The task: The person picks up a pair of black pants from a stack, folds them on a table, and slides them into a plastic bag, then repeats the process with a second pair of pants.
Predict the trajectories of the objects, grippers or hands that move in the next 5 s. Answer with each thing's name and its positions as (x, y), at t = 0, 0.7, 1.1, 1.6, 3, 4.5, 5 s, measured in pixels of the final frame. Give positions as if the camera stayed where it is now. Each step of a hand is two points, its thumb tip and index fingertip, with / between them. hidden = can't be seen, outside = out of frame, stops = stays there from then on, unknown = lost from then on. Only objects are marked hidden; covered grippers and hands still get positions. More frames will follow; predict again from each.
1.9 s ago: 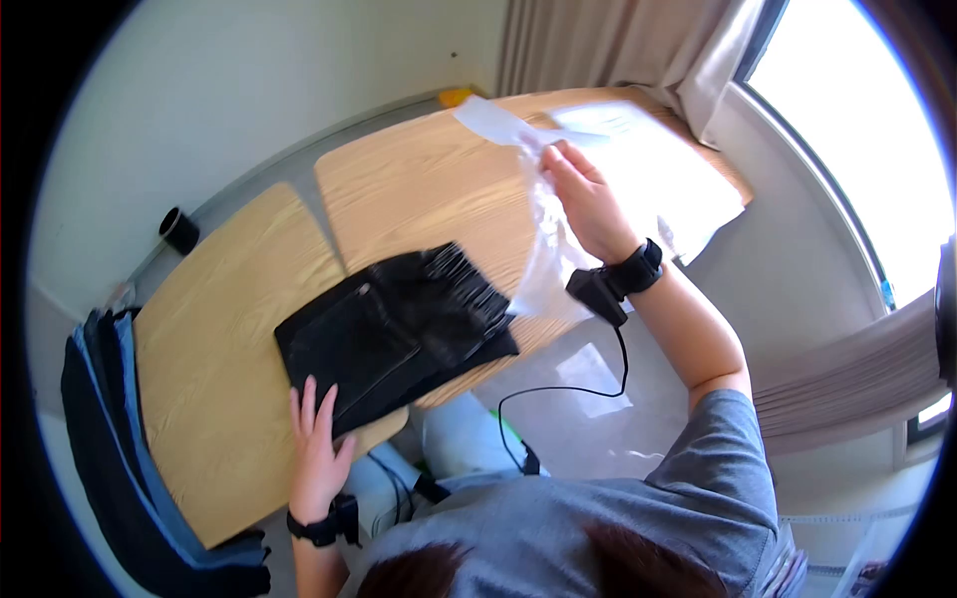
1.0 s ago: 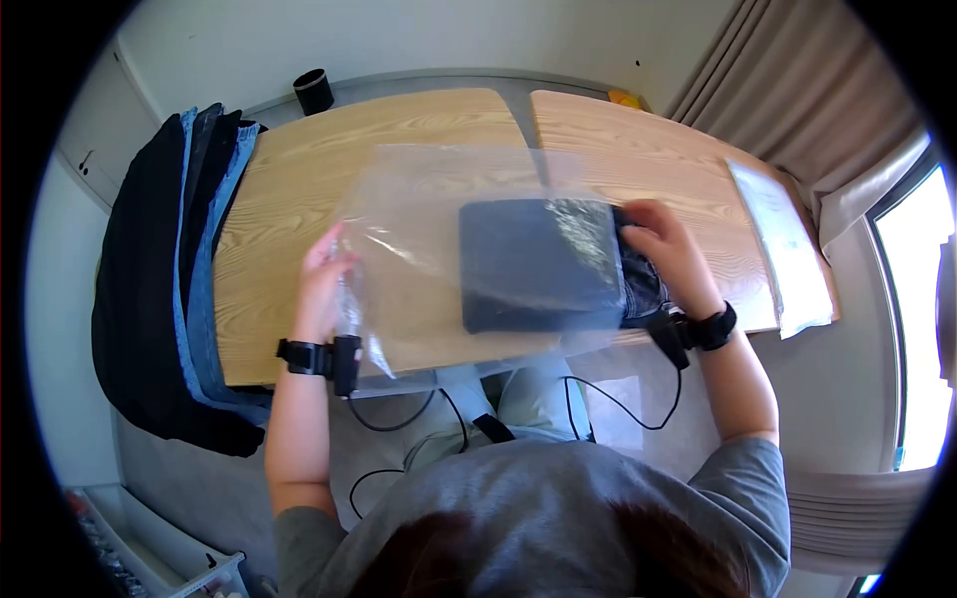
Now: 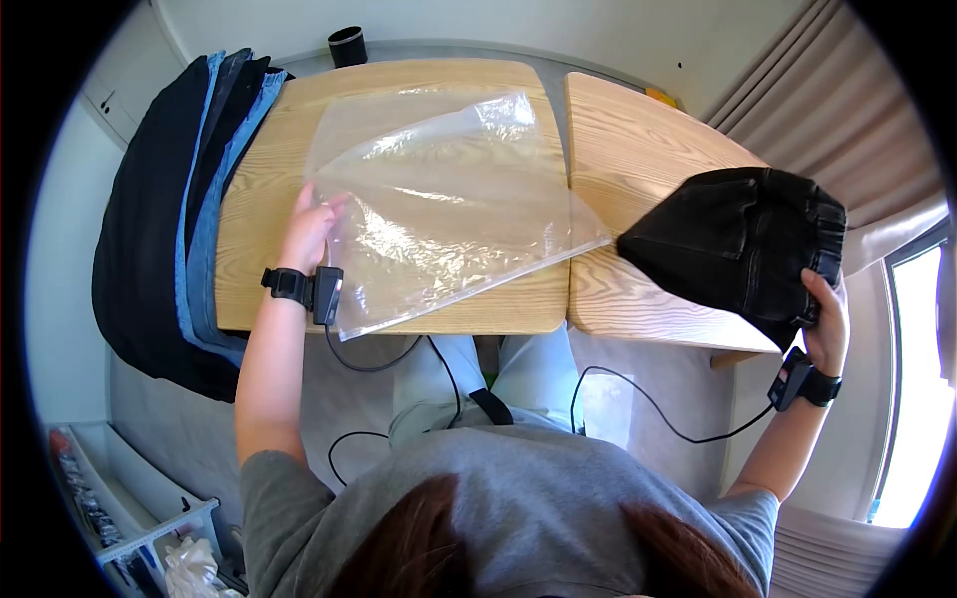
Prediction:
folded black jeans: (740, 247) (472, 226) (456, 250) (444, 254) (471, 251) (649, 236) (607, 270)
clear plastic bag: (446, 206) (419, 184) (419, 184) (419, 184) (419, 184) (414, 217) (466, 184)
left hand: (329, 210)/(313, 176) (354, 270)/(361, 253) (355, 285)/(333, 257) (349, 293)/(338, 277) (455, 306)/(447, 244) (356, 330)/(352, 312) (362, 309)/(389, 283)
right hand: (807, 268)/(806, 237) (564, 198)/(549, 182) (546, 233)/(537, 226) (482, 294)/(478, 257) (539, 258)/(550, 212) (672, 299)/(675, 265) (673, 323)/(676, 287)

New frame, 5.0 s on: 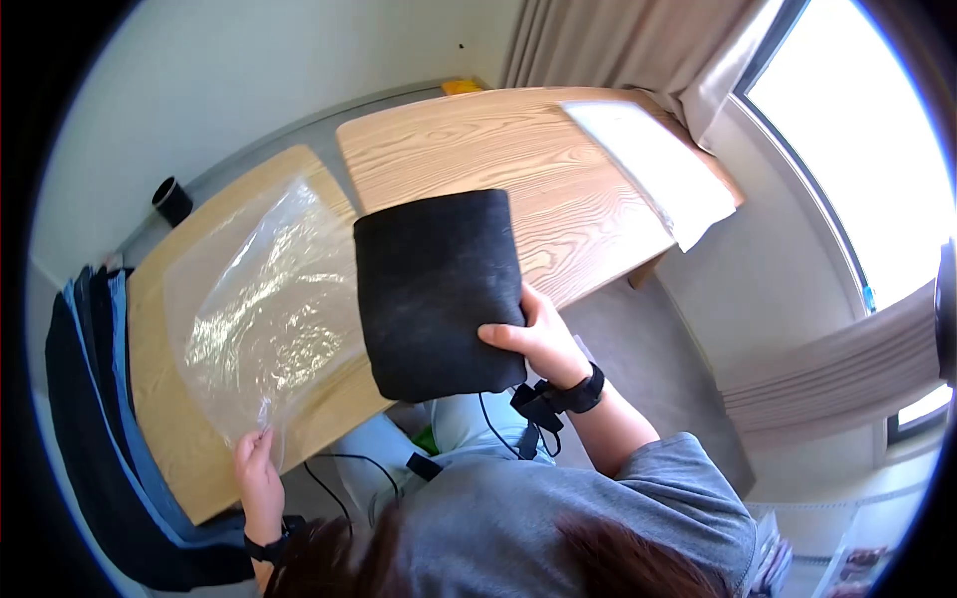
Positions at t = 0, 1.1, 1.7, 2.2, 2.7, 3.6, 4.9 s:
folded black jeans: (440, 293) (377, 363) (459, 339) (360, 410) (305, 398) (285, 380) (239, 342)
clear plastic bag: (272, 306) (236, 324) (264, 336) (247, 346) (215, 384) (252, 368) (263, 368)
left hand: (263, 454)/(267, 423) (293, 420)/(293, 396) (317, 393)/(336, 357) (244, 408)/(248, 342) (282, 424)/(283, 352) (324, 478)/(311, 434) (297, 499)/(310, 520)
right hand: (483, 325)/(480, 283) (432, 383)/(424, 335) (502, 370)/(502, 326) (419, 419)/(401, 370) (337, 398)/(333, 360) (359, 422)/(322, 370) (293, 359)/(249, 360)

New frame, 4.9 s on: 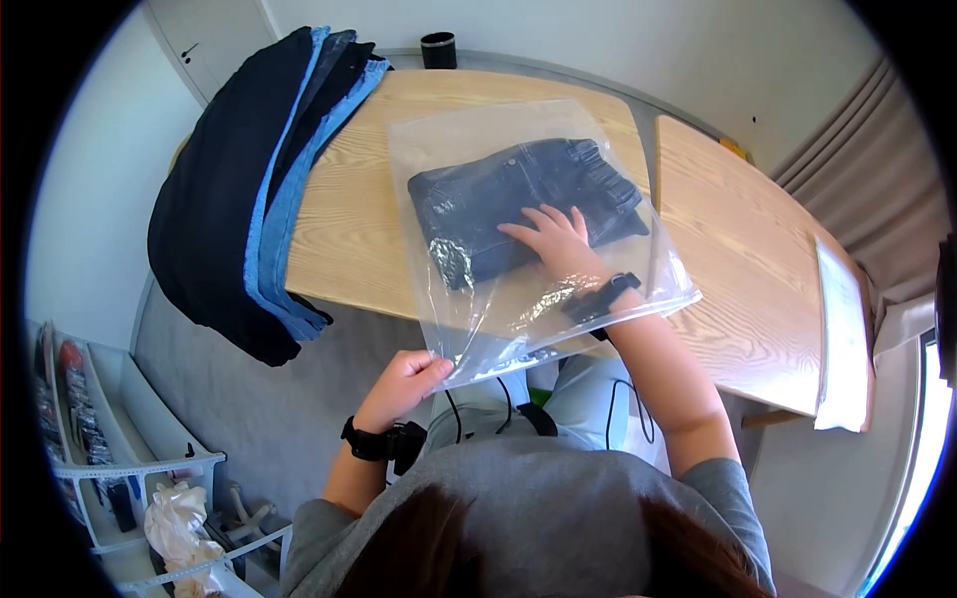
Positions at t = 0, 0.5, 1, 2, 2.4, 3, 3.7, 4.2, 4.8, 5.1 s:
folded black jeans: (520, 202) (491, 128) (488, 130) (507, 166) (510, 169) (553, 300) (555, 181) (540, 210) stops
clear plastic bag: (531, 239) (515, 212) (506, 223) (515, 266) (519, 263) (596, 191) (565, 272) (535, 293) (538, 270) (535, 257)
left hand: (449, 359)/(437, 384) (440, 367)/(436, 384) (412, 376)/(406, 387) (389, 349)/(387, 371) (373, 271)/(371, 297) outside (363, 212)/(389, 230) (389, 318)/(374, 272) (437, 304)/(461, 283) (433, 265)/(451, 260)
right hand: (540, 254)/(506, 221) (501, 176)/(474, 146) (491, 177)/(479, 139) (653, 370)/(653, 381) (661, 322)/(645, 338) unknown

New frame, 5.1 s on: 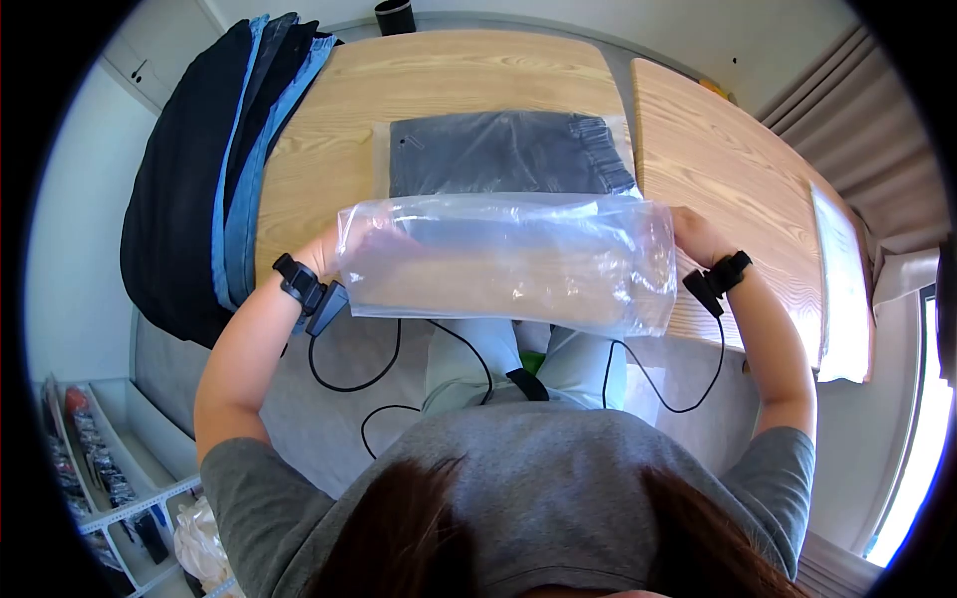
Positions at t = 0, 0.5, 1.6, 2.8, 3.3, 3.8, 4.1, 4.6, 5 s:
folded black jeans: (508, 169) (508, 160) (512, 176) (514, 248) (512, 249) (519, 244) (517, 250) (513, 246) (516, 236)
clear plastic bag: (508, 224) (506, 202) (513, 173) (514, 244) (512, 235) stops
left hand: (398, 248)/(417, 238) (359, 163)/(399, 194) (361, 195)/(372, 207) (465, 280)/(472, 211) (476, 303)/(497, 245) (467, 302)/(486, 244) (454, 297)/(464, 235) (451, 294)/(466, 232) (472, 325)/(498, 256)
right hand: (654, 213)/(642, 218) (657, 191)/(645, 173) (661, 203)/(647, 209) (527, 267)/(522, 231) (536, 263)/(538, 221) (561, 259)/(566, 217) (577, 256)/(582, 217) (580, 256)/(581, 217) (511, 287)/(513, 250)

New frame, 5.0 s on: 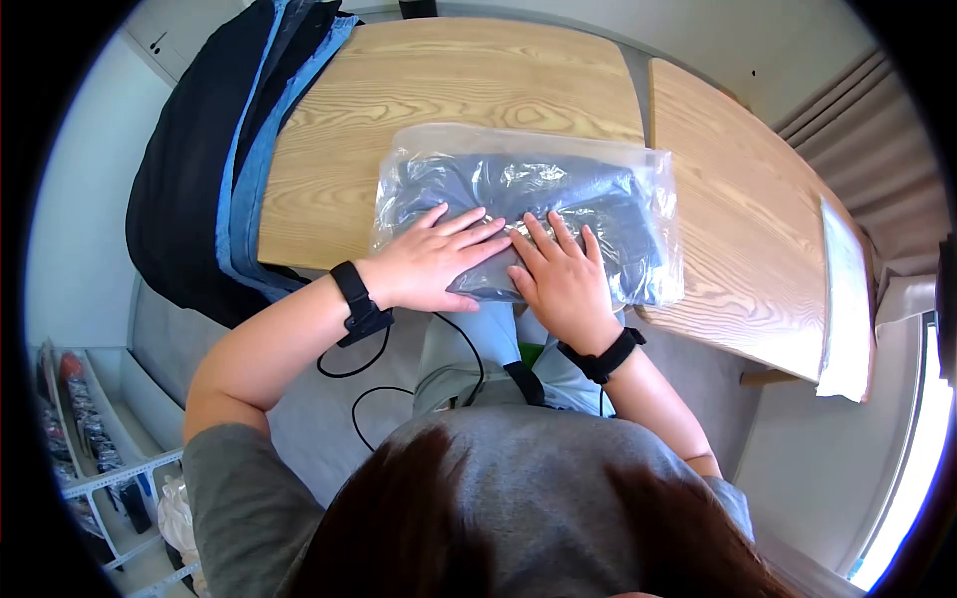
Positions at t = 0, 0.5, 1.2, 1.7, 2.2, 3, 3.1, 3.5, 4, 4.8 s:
folded black jeans: (523, 218) (528, 224) (517, 196) (506, 176) (537, 177) (510, 210) (511, 210) (511, 213) (509, 210) (519, 209)
clear plastic bag: (526, 212) (529, 214) (524, 187) (504, 174) (535, 203) (508, 230) (509, 230) (508, 232) (508, 232) (514, 226)
left hand: (472, 302)/(504, 234) (431, 301)/(447, 235) (372, 173)/(374, 138) (389, 202)/(381, 176) (392, 183)/(400, 177) unknown
right hand: (515, 266)/(520, 229) (625, 266)/(640, 230) (658, 267)/(682, 202) (614, 219)/(621, 191) (699, 184)/(689, 196) (537, 246)/(533, 201) (536, 245)/(533, 201) (540, 244)/(536, 200) (655, 238)/(660, 240) (640, 245)/(623, 236)

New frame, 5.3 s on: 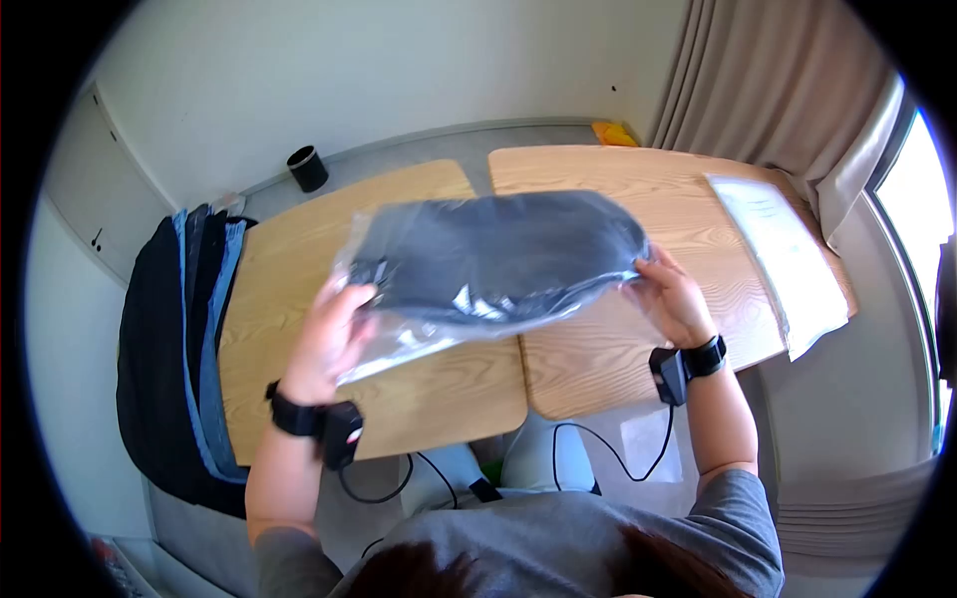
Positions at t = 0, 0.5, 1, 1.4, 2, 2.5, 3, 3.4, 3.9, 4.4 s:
folded black jeans: (496, 257) (612, 207) (611, 183) (623, 163) (601, 174) stops
clear plastic bag: (490, 272) (611, 220) (614, 199) (623, 175) (609, 188) stops
black sweatpants: (153, 371) (153, 371) (153, 371) (153, 371) (153, 371) (159, 398) (151, 404) (171, 418) (160, 457) (222, 392)
left hand: (371, 280)/(375, 263) (539, 231)/(538, 233) (521, 220)/(531, 236) (522, 220)/(530, 236) (341, 267)/(349, 263) (185, 436)/(170, 432) (171, 431)/(175, 435) (268, 463)/(269, 466) (224, 514)/(216, 494) (191, 379)/(168, 375)
right hand: (643, 255)/(627, 234) (663, 249)/(666, 204) (628, 214)/(606, 185) (636, 198)/(617, 166) (544, 272)/(528, 262) (458, 400)/(447, 403) (461, 404)/(450, 407) (333, 442)/(335, 444) (326, 459)/(326, 458) (329, 451)/(329, 449)

